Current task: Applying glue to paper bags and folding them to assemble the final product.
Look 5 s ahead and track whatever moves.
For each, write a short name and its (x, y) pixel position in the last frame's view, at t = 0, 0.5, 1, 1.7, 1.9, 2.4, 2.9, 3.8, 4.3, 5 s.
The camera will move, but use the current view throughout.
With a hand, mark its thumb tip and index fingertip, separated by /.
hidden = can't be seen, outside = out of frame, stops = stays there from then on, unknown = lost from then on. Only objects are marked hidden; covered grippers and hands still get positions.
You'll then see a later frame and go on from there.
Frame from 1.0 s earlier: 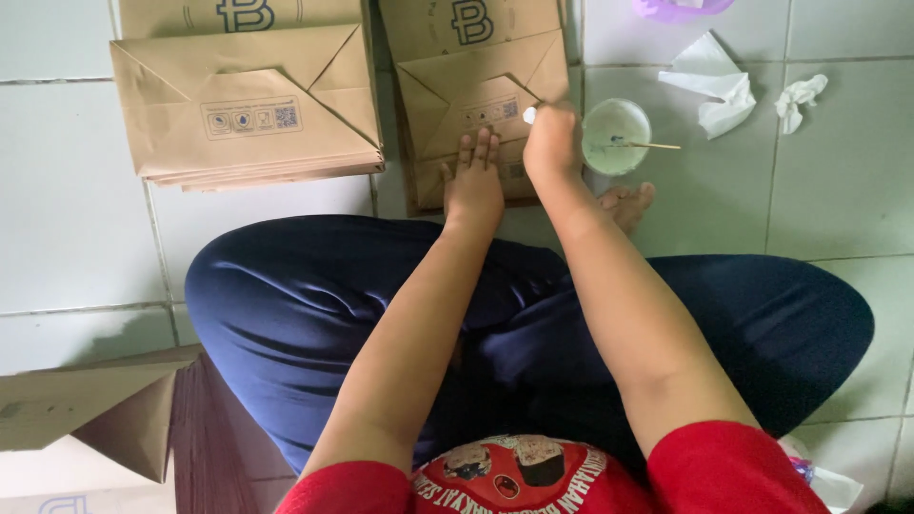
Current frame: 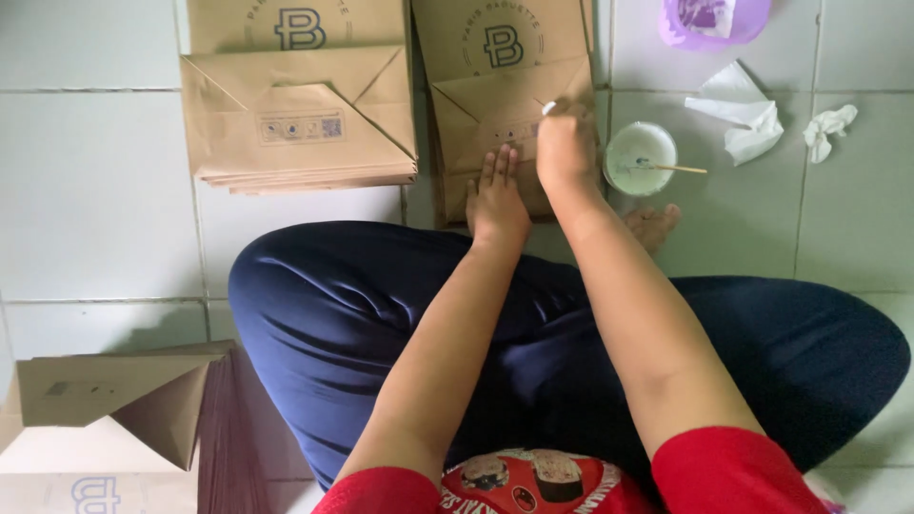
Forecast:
brown Paris Baguette paper bag: (507, 74) (519, 85) (525, 85) (525, 59) (526, 54) (527, 57) (521, 59) (522, 68) (574, 53) (248, 2)
small crumpled white tissue wad: (550, 109) hidden hidden hidden hidden hidden hidden (581, 232) stops
left hand: (508, 197)/(510, 150) (492, 209)/(494, 155) (515, 246)/(516, 157) (475, 147)/(459, 138) (464, 152)/(445, 134) (457, 142)/(433, 126) (448, 142)/(445, 138) (436, 171)/(442, 159) (456, 92)/(465, 84) (117, 46)/(122, 31)
right hand: (563, 101)/(564, 107) (564, 145)/(567, 154) (593, 191)/(590, 187) (580, 156)/(587, 142) (572, 149)/(591, 119) (565, 147)/(589, 108) (563, 138)/(587, 113) (590, 88)/(587, 72) (667, 84)/(679, 30) (377, 32)/outside

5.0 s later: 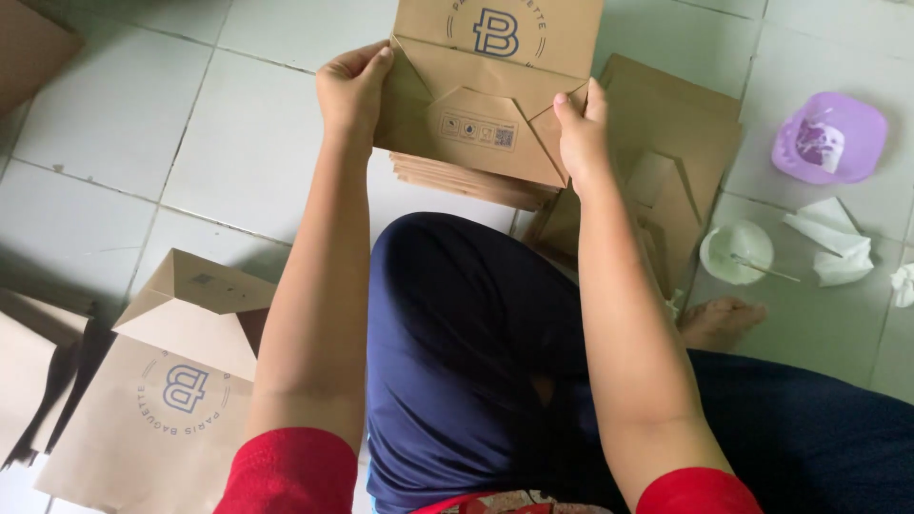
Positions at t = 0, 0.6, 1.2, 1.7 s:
brown Paris Baguette paper bag: (493, 51) (491, 79) stops
left hand: (391, 54)/(393, 46) (382, 91)/(401, 93) (359, 83)/(374, 85) (646, 128)/(641, 129)
right hand: (565, 97)/(584, 76) (583, 102)/(560, 113) (624, 103)/(612, 111) (677, 206)/(679, 190)

